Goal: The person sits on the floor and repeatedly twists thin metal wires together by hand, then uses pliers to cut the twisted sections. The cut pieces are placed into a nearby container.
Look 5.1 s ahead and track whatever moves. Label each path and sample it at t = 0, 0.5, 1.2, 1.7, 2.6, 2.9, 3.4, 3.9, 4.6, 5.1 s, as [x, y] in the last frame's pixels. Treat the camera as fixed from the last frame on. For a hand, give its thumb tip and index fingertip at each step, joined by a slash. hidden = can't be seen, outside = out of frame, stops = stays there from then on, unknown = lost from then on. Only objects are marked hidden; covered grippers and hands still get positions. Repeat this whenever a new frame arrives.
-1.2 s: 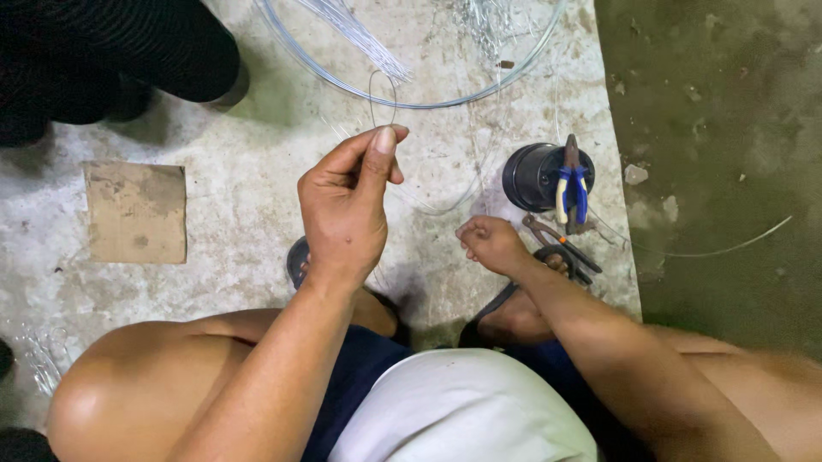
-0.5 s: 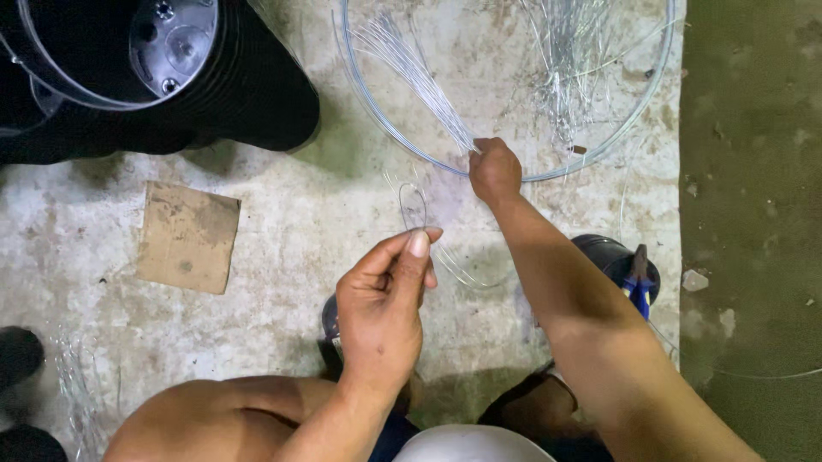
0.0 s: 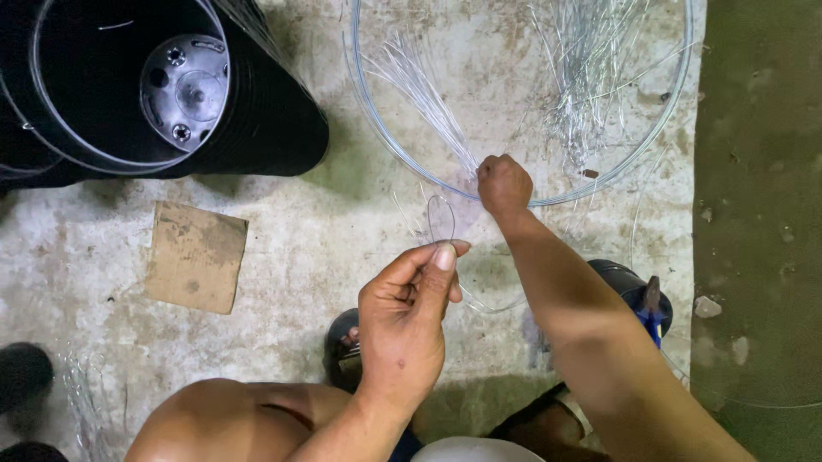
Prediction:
long thin wire with looped end: [441, 222] [441, 213] [584, 318] [652, 412] [647, 414] [656, 418] [664, 431] [653, 427] [664, 436] [658, 434]
short thin tie wire: [480, 173] [521, 199] [677, 358] [640, 400] [638, 389] [637, 388] [642, 432] [624, 430] stops
left hand: [449, 256]/[467, 248] [451, 263]/[473, 234] [562, 361]/[569, 332] [631, 452]/[641, 429] [625, 451]/[637, 438] [629, 461]/[640, 453] outside outside/[621, 454] outside outside
right hand: [485, 166]/[485, 171] [525, 195]/[525, 197] [715, 376]/[730, 379] [652, 417]/[650, 404] [674, 392]/[673, 391] [677, 395]/[673, 398] [689, 417]/[675, 409] [670, 406]/[665, 398] [660, 403]/[660, 397] [649, 402]/[649, 396]

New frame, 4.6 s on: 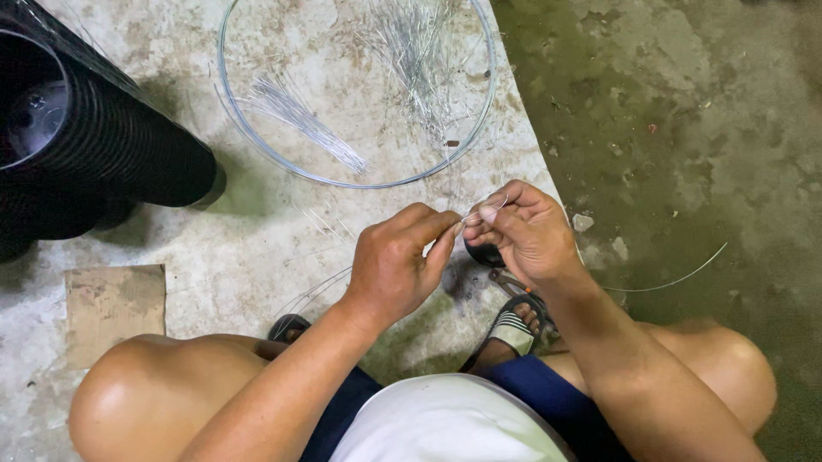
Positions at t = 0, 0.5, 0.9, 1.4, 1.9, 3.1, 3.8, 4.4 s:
long thin wire with looped end: [482, 210] [479, 211] [480, 211] [484, 209] [482, 208] [474, 238] [466, 214] [470, 220]
left hand: [454, 234]/[459, 222] [453, 232]/[457, 221] [454, 235]/[458, 226] [463, 231]/[467, 227] [458, 230]/[460, 221] [457, 256]/[462, 243] [446, 228]/[448, 218] [447, 236]/[451, 225]
right hand: [492, 210]/[491, 207] [487, 215]/[486, 211] [486, 217]/[486, 215] [490, 212]/[496, 211] [488, 211]/[493, 208] [474, 229]/[473, 226] [470, 232]/[465, 230] [466, 241]/[465, 236]

